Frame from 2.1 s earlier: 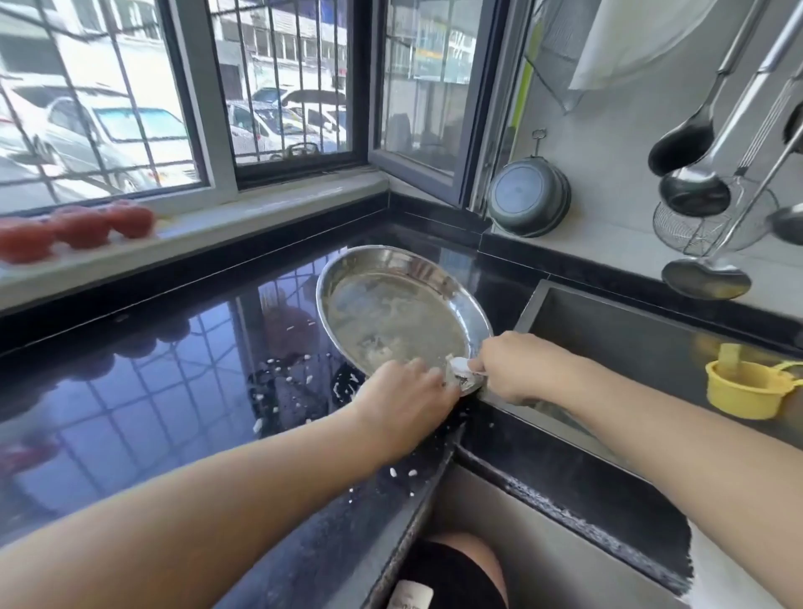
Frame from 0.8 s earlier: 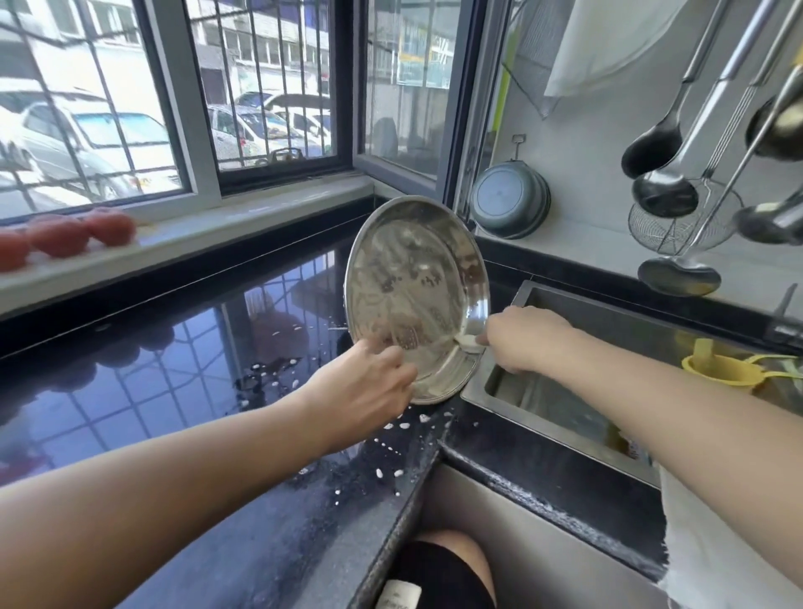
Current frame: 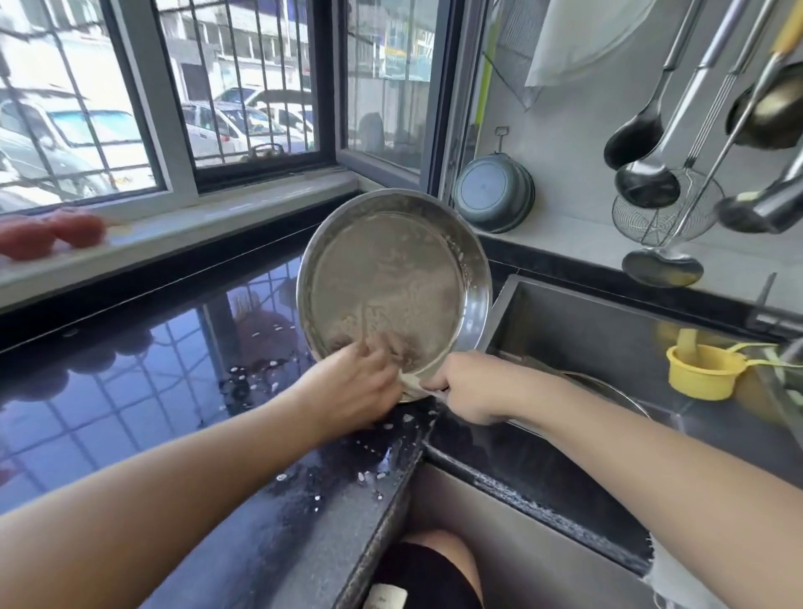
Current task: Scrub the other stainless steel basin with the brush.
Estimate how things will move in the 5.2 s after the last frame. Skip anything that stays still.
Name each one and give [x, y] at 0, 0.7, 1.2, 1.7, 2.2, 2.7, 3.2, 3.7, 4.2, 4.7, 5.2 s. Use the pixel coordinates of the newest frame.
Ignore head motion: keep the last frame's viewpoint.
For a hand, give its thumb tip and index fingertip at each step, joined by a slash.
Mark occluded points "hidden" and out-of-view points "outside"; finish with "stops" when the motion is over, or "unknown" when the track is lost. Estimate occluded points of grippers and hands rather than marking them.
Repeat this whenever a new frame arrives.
shallow stainless steel basin: [393, 291] [379, 307] [394, 300] [388, 304] [399, 304] [398, 315] [389, 319] [371, 288] [377, 292] [391, 294] [399, 293]
small white brush: [424, 388] [433, 373] [459, 332] [454, 350] [447, 375] [471, 347] [443, 379] [430, 384] [405, 382] [420, 378] [448, 355]
left hand: [366, 388]/[364, 390] [391, 393]/[392, 395] [349, 373]/[361, 375] [345, 370]/[370, 378] [356, 379]/[367, 380] [345, 390]/[358, 393] [358, 377]/[372, 378] [338, 366]/[342, 359] [326, 368]/[330, 366] [345, 362]/[355, 359] [343, 368]/[344, 376]
right hand: [453, 388]/[419, 391] [464, 371]/[444, 383] [495, 333]/[470, 332] [486, 347]/[461, 349] [481, 374]/[445, 376] [505, 346]/[479, 345] [473, 371]/[438, 372] [461, 371]/[420, 369] [444, 376]/[403, 381] [457, 374]/[412, 370] [485, 361]/[452, 358]

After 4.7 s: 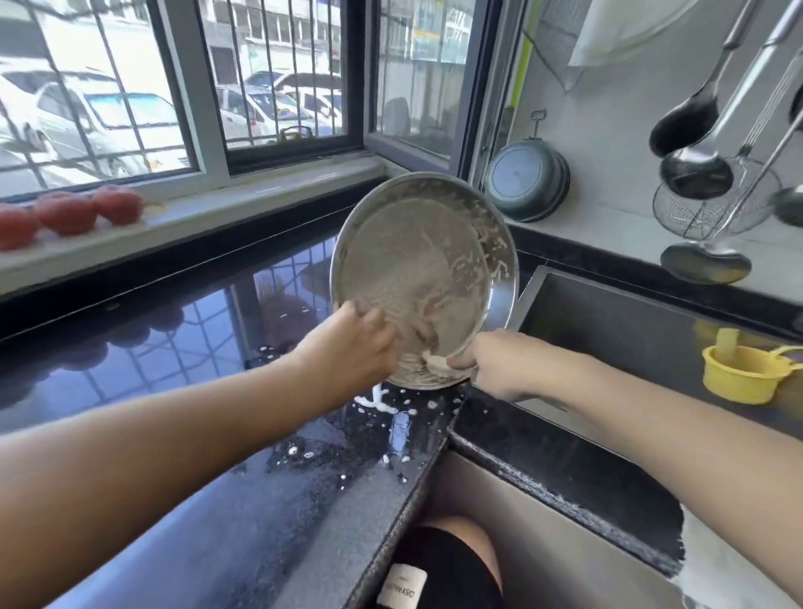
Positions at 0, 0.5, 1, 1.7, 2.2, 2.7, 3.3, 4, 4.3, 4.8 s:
shallow stainless steel basin: [424, 279] [432, 279] [425, 298] [427, 303] [412, 326] [409, 332] [398, 340] [401, 336] [396, 330] [378, 331]
small white brush: [448, 365] [477, 344] [463, 372] [479, 368] [473, 345] [502, 322] [484, 354] [495, 338] [486, 367] [451, 377]
left hand: [376, 345]/[384, 343] [373, 351]/[374, 358] [373, 360]/[378, 354] [374, 356]/[386, 359] [352, 377]/[379, 374] [369, 388]/[384, 390] [439, 411]/[403, 409] [369, 394]/[376, 393] [446, 403]/[422, 394] [399, 394]/[392, 387]
right hand: [487, 363]/[440, 357] [516, 352]/[481, 348] [497, 369]/[457, 364] [522, 355]/[484, 366] [506, 355]/[465, 337] [545, 330]/[497, 312] [520, 365]/[472, 343] [535, 353]/[487, 325] [516, 377]/[475, 347] [485, 385]/[440, 358]

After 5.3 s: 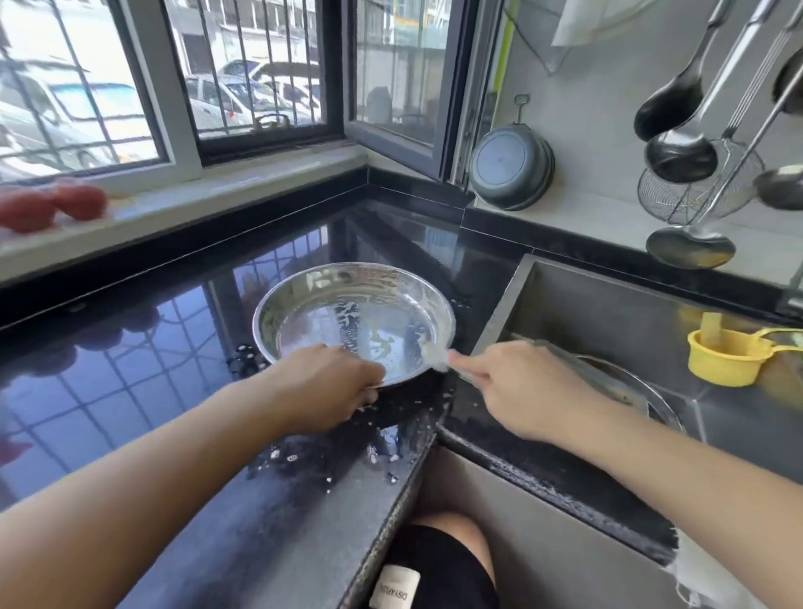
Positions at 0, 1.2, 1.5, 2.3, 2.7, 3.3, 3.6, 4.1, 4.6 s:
shallow stainless steel basin: [354, 326] [380, 339] [372, 335] [373, 343] [372, 346] [410, 314] [466, 288] [694, 282] [618, 396]
small white brush: [444, 359] [446, 381] [469, 338] [471, 309] [424, 278] [698, 346] [685, 361] [752, 352] [746, 350]
left hand: [373, 389]/[355, 390] [384, 407]/[376, 410] [376, 404]/[356, 403] [380, 417]/[356, 414] [359, 424]/[343, 418] [380, 382]/[398, 382] [464, 313]/[460, 326] [658, 229]/[658, 252] [576, 345]/[576, 352]
right hand: [482, 368]/[434, 342] [479, 390]/[431, 371] [499, 357]/[461, 332] [510, 316]/[470, 300] [455, 280]/[419, 272] [713, 372]/[696, 336] [702, 380]/[687, 345] [761, 371]/[749, 339] [757, 373]/[749, 342]

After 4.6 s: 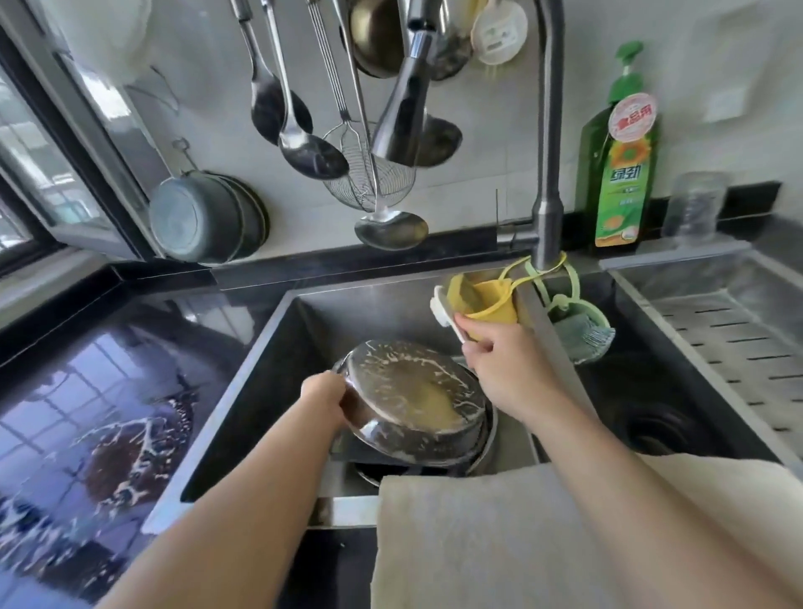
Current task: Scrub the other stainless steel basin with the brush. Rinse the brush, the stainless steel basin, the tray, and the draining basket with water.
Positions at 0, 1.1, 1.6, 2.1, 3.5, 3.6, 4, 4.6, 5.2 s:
shallow stainless steel basin: [413, 401] [408, 421] stops
small white brush: [452, 320] [374, 394] [372, 393] [371, 395] [371, 404] [382, 394] [386, 380] [380, 389] [381, 388]
pull-out faucet spray head: [404, 110] [404, 110] [404, 110] [398, 109] [391, 261] [395, 260] [398, 259] [392, 259] [400, 260]
faucet lever handle: [501, 224] [477, 208] [473, 223] [491, 240] stops
left hand: [348, 372]/[357, 378] [370, 344]/[382, 346] [367, 334]/[382, 342] [381, 340]/[387, 347] [362, 322]/[389, 345] [372, 329]/[394, 333] [388, 350]/[403, 329] [370, 321]/[407, 332] [388, 333]/[406, 332]
right hand: [467, 340]/[453, 310] [462, 253]/[458, 252] [478, 258]/[488, 221] [380, 50]/[383, 67] [373, 236]/[378, 237] [376, 237]/[383, 240] [379, 233]/[388, 237] [371, 233]/[380, 234] [381, 234]/[386, 236]

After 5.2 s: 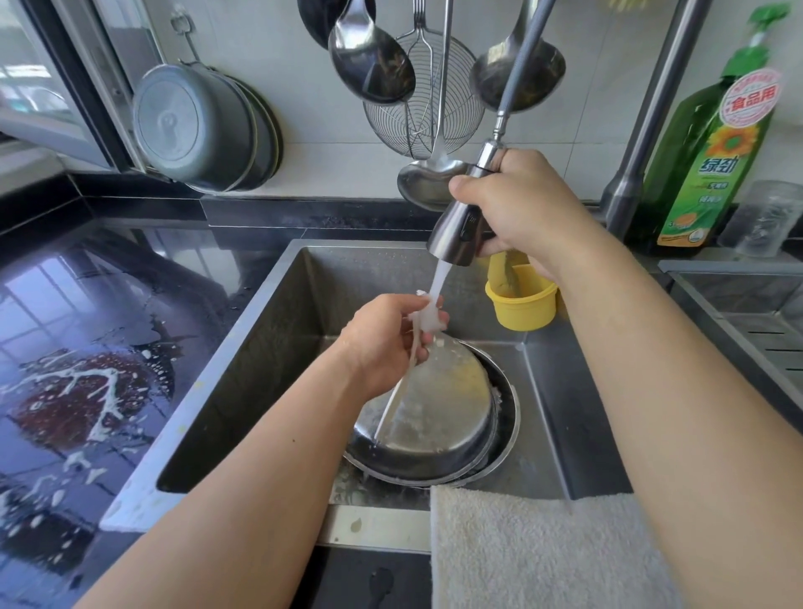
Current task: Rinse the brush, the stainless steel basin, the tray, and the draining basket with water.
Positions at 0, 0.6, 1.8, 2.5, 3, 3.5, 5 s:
shallow stainless steel basin: [422, 411] [422, 411] [422, 411] [415, 403] [419, 398] [440, 386] [456, 376]
small white brush: [408, 370] [417, 356] [547, 239] [521, 271] stops
pull-out faucet spray head: [463, 221] [465, 221] [560, 223] [479, 237] [462, 228] [445, 220] [475, 230]
left hand: [427, 307]/[445, 309] [416, 300]/[443, 304] [524, 213]/[528, 209] [345, 376]/[332, 386] [347, 351]/[350, 355] [366, 344]/[384, 342] [396, 332]/[407, 303]
right hand: [453, 182]/[455, 187] [455, 182]/[459, 190] [560, 183]/[565, 184] [476, 199]/[476, 200] [450, 185]/[448, 181] [439, 180]/[436, 175] [471, 201]/[472, 195]

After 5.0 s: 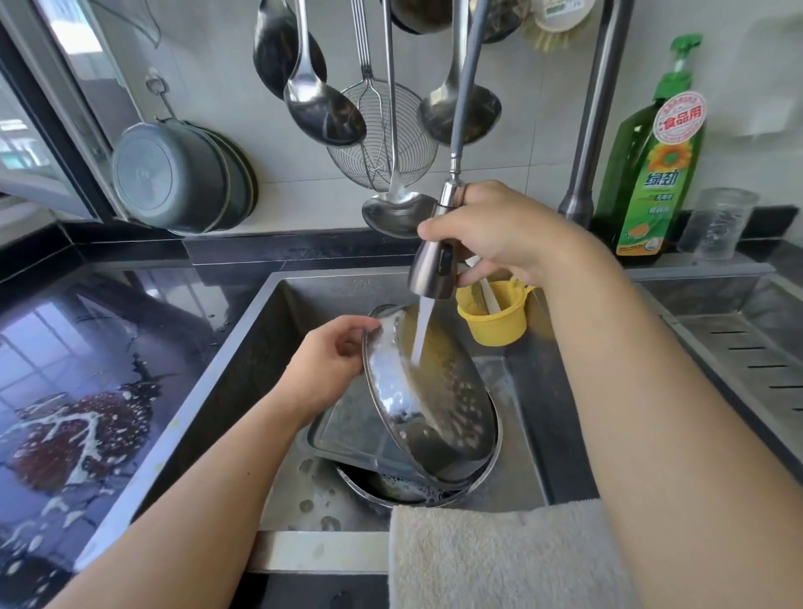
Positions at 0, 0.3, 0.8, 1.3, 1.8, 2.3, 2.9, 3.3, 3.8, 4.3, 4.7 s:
shallow stainless steel basin: [429, 396] [452, 391] [441, 336] [402, 399] [383, 411] [398, 412] [397, 400] [393, 401] stops
pull-out faucet spray head: [438, 255] [498, 255] [515, 243] [474, 232] [452, 227] [425, 221] [397, 223] [390, 226] [388, 232] [396, 235] [454, 247]
left hand: [368, 357]/[378, 328] [384, 330]/[387, 320] [387, 234]/[383, 237] [311, 351]/[302, 347] [316, 379]/[337, 340] [333, 380]/[362, 330] [338, 367]/[355, 318] [336, 366]/[357, 313] [344, 360]/[361, 313] [340, 366]/[358, 310] [333, 371]/[355, 313]
right hand: [420, 232]/[424, 226] [474, 240]/[483, 233] [498, 219]/[507, 206] [453, 202]/[472, 193] [436, 197]/[461, 185] [415, 200]/[433, 182] [396, 203]/[410, 186] [387, 204]/[399, 189] [386, 205]/[394, 193] [389, 207]/[394, 197] [435, 225]/[443, 209]

